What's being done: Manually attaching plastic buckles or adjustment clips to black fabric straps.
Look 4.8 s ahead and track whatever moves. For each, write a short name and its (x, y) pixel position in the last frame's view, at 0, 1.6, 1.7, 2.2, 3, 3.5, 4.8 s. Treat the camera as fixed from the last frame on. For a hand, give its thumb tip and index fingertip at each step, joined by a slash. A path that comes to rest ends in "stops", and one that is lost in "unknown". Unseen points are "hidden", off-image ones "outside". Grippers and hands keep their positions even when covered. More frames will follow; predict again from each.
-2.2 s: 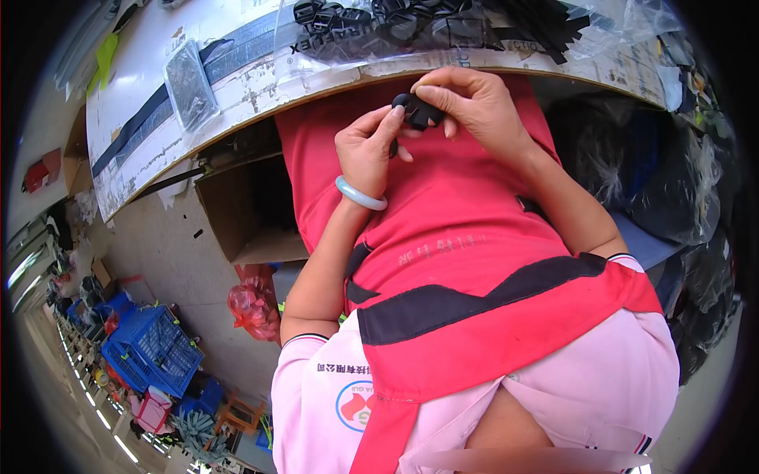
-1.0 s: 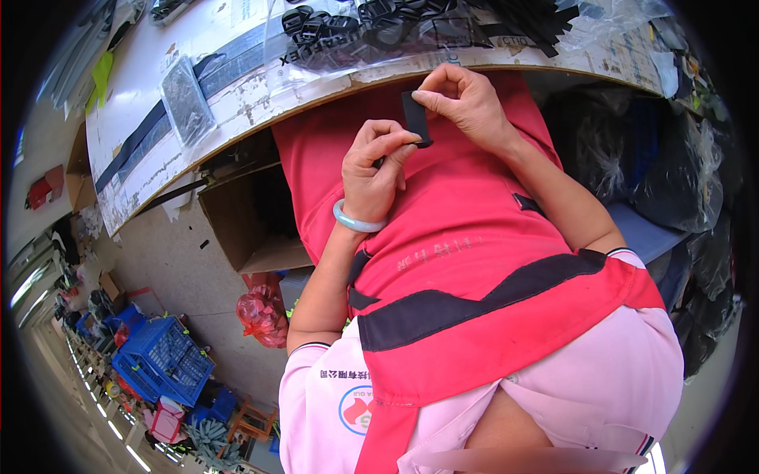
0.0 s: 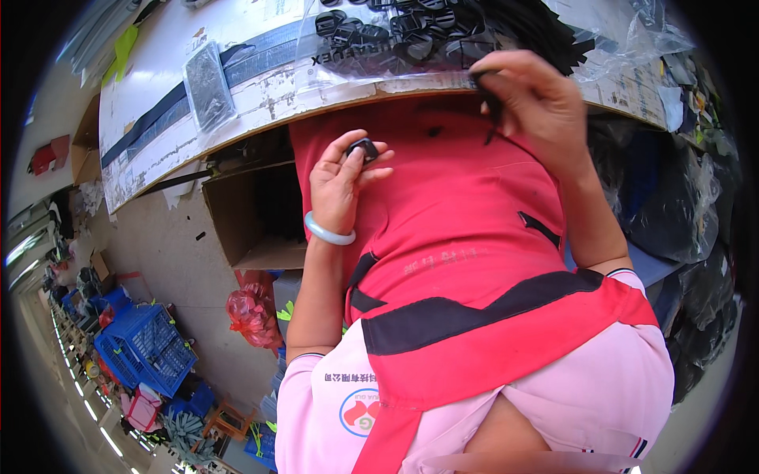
black plastic buckle: (363, 150) (405, 135) (403, 134) (416, 152) hidden hidden hidden
black fabric strap: (493, 109) (413, 151) (412, 150) (418, 159) hidden hidden hidden
left hand: (358, 150)/(363, 132) (395, 144)/(395, 133) (396, 144)/(395, 133) (410, 162)/(410, 148) (274, 195)/(264, 173) outside (409, 104)/(427, 113)
right hand: (488, 84)/(476, 71) (418, 141)/(423, 149) (418, 135)/(421, 143) (423, 130)/(420, 132) (406, 158)/(403, 158) (417, 158)/(413, 158) (432, 159)/(430, 148)

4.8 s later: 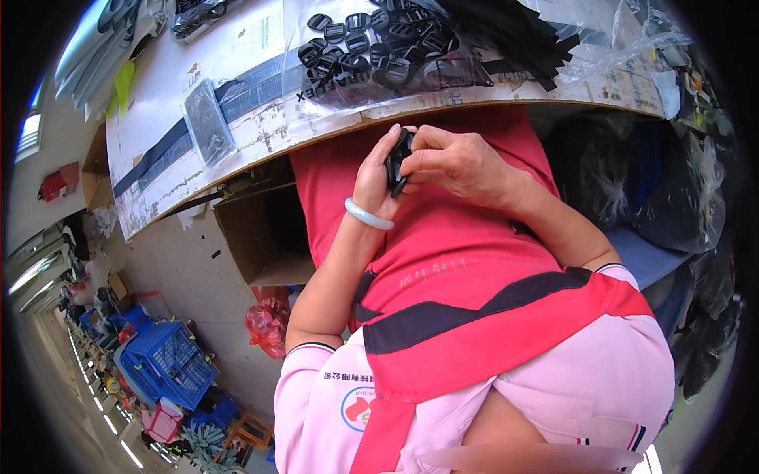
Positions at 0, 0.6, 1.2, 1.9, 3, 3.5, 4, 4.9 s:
handful of black plastic buckles: (398, 164) (402, 183) (406, 179) (404, 185) (383, 162) (388, 188) stops
black plastic buckle: hidden (418, 145) (413, 129) (413, 133) (405, 126) (403, 138) (402, 134) (415, 157)
black fabric strap: hidden hidden hidden (468, 127) (435, 157) (435, 174) (416, 153) (419, 166)
left hand: (394, 128)/(412, 135) (397, 146)/(415, 145) (407, 142)/(415, 138) (410, 148)/(414, 141) (392, 143)/(389, 132) (394, 153)/(405, 145) (395, 148)/(403, 141) (404, 171)/(404, 157)
right hand: (417, 181)/(413, 172) (431, 137)/(426, 138) (426, 145)/(425, 145) (464, 109)/(459, 108) (426, 125)/(417, 132) (415, 148)/(410, 142) (423, 162)/(422, 154) (429, 138)/(425, 148)

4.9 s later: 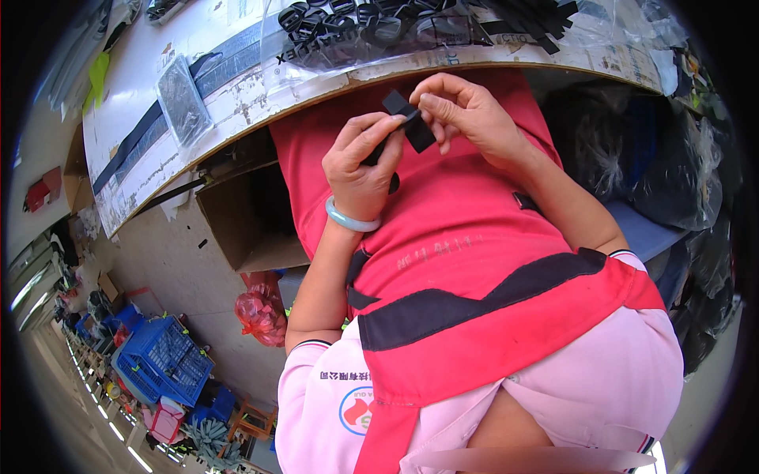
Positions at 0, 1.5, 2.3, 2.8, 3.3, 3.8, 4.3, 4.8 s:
handful of black plastic buckles: (378, 155) (378, 186) (382, 145) (399, 153) (407, 161) (381, 135) (377, 136) (384, 141)
black plastic buckle: hidden hidden (415, 140) (430, 147) (438, 158) (405, 115) stops
black fabric strap: hidden hidden hidden hidden (520, 5) (466, 151) (454, 145) (448, 143)
left hand: (398, 134)/(398, 118) (364, 125)/(389, 132) (410, 141)/(412, 128) (426, 151)/(428, 147) (435, 166)/(436, 158) (407, 128)/(406, 117) (400, 125)/(393, 115) (402, 128)/(398, 120)
right hand: (426, 97)/(421, 108) (389, 185)/(371, 172) (422, 127)/(414, 126) outside outside (438, 121)/(444, 132) (427, 113)/(423, 109) (421, 109)/(411, 84)

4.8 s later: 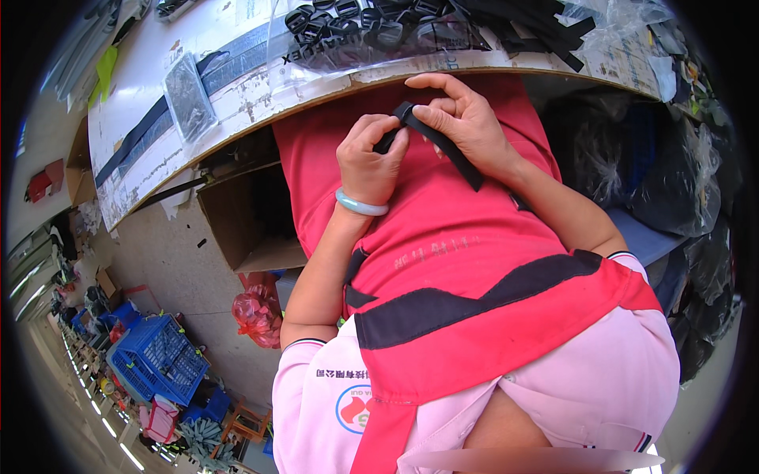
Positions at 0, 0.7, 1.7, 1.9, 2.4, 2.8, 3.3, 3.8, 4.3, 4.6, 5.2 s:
handful of black plastic buckles: (384, 142) (388, 151) (383, 164) (386, 167) (387, 171) (377, 177) (378, 163) (393, 161) (388, 160) (393, 157) (384, 140)
black plastic buckle: (402, 113) (396, 111) (416, 134) (421, 143) (424, 147) (288, 191) hidden hidden hidden hidden hidden
black fabric strap: (446, 145) (418, 119) (420, 145) (427, 153) (422, 145) (281, 171) hidden hidden hidden hidden hidden
black plastic buckle: hidden hidden hidden hidden hidden hidden (378, 126) (409, 130) (401, 126) (401, 113) (405, 106)
black fabric strap: hidden hidden hidden hidden hidden hidden hidden hidden (504, 34) (509, 52) (456, 141)
left hand: (401, 130)/(397, 122) (393, 118)/(399, 116) (407, 148)/(408, 135) (411, 154)/(411, 141) (411, 158)/(412, 145) (364, 132)/(384, 131) (360, 125)/(389, 131) (406, 138)/(410, 132) (394, 129)/(402, 135) (401, 121)/(409, 121) (405, 123)/(401, 108)
right hand: (420, 111)/(411, 87) (425, 117)/(419, 112) (421, 117)/(416, 123) (421, 128)/(419, 132) (415, 120)/(418, 116) (318, 142)/(301, 111) (389, 127)/(381, 123) (418, 109)/(421, 108) (500, 24)/(496, 13) (494, 36)/(489, 31) (424, 102)/(426, 119)

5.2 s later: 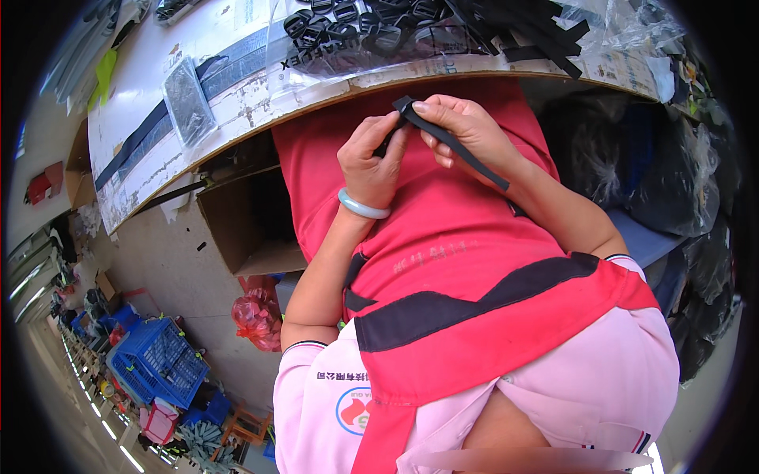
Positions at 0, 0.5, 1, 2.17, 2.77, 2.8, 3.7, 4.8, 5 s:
handful of black plastic buckles: (383, 145) (389, 158) (375, 145) (380, 168) (384, 168) (385, 174) (393, 172) (382, 150) (381, 149)
black plastic buckle: (403, 110) (401, 118) (405, 120) (309, 173) hidden hidden hidden hidden hidden
black fabric strap: (454, 145) (444, 155) (423, 138) (314, 135) hidden hidden hidden hidden hidden
black plastic buckle: hidden hidden hidden hidden (385, 146) (385, 146) (408, 139) (406, 125) (404, 124)
black fabric strap: hidden hidden hidden hidden hidden hidden (528, 52) (446, 150) (439, 149)
left hand: (403, 127)/(399, 113) (395, 125)/(402, 117) (400, 129)/(399, 117) (370, 138)/(385, 131) (363, 126)/(392, 125) (366, 126)/(393, 125) (400, 139)/(405, 136) (405, 142)/(399, 132) (403, 140)/(397, 132)
right hand: (422, 106)/(424, 123) (415, 116)/(409, 111) (421, 123)/(428, 129) (358, 115)/(352, 97) (389, 148)/(395, 144) (389, 150)/(394, 144) (524, 65)/(523, 56) (424, 123)/(420, 110) (420, 124)/(417, 105)

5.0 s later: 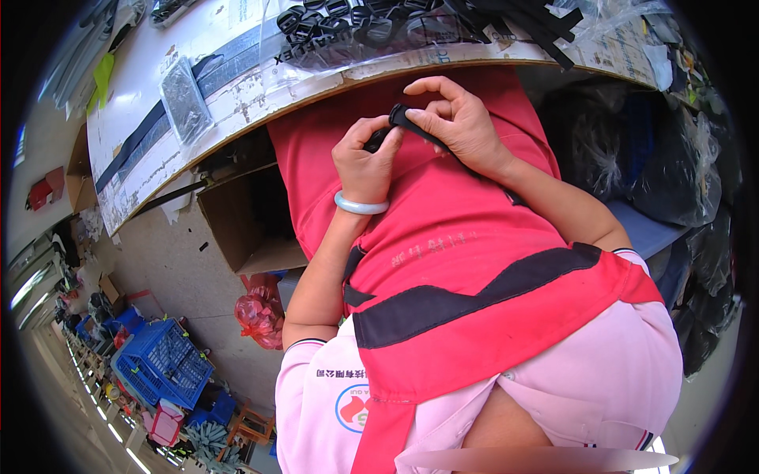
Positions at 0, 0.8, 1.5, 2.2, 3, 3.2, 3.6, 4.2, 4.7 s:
handful of black plastic buckles: (376, 141) (381, 147) (365, 159) (371, 170) (369, 158) (376, 160) (378, 161) (391, 170) (393, 164)
black plastic buckle: (398, 115) (392, 108) (404, 129) (419, 145) hidden hidden hidden hidden hidden
black fabric strap: (434, 139) (405, 113) (407, 144) (415, 121) hidden hidden hidden hidden hidden
black plastic buckle: hidden hidden hidden hidden (374, 119) (380, 119) (380, 126) (402, 136) (413, 129)
black fabric strap: hidden hidden hidden hidden hidden (539, 34) (548, 43) (536, 42) (540, 12)
left hand: (398, 131)/(392, 123) (383, 113)/(390, 108) (397, 140)/(397, 126) (406, 153)/(408, 145) (346, 116)/(387, 114) (375, 128)/(385, 123) (373, 127)/(385, 126) (392, 132)/(403, 141) (407, 134)/(410, 140)
right hand: (413, 114)/(411, 95) (410, 115)/(412, 108) (413, 114)/(413, 125) (416, 97)/(416, 102) (386, 121)/(390, 124) (389, 126)/(391, 129) (559, 61)/(560, 52) (541, 54)/(548, 45) (570, 27)/(569, 15)

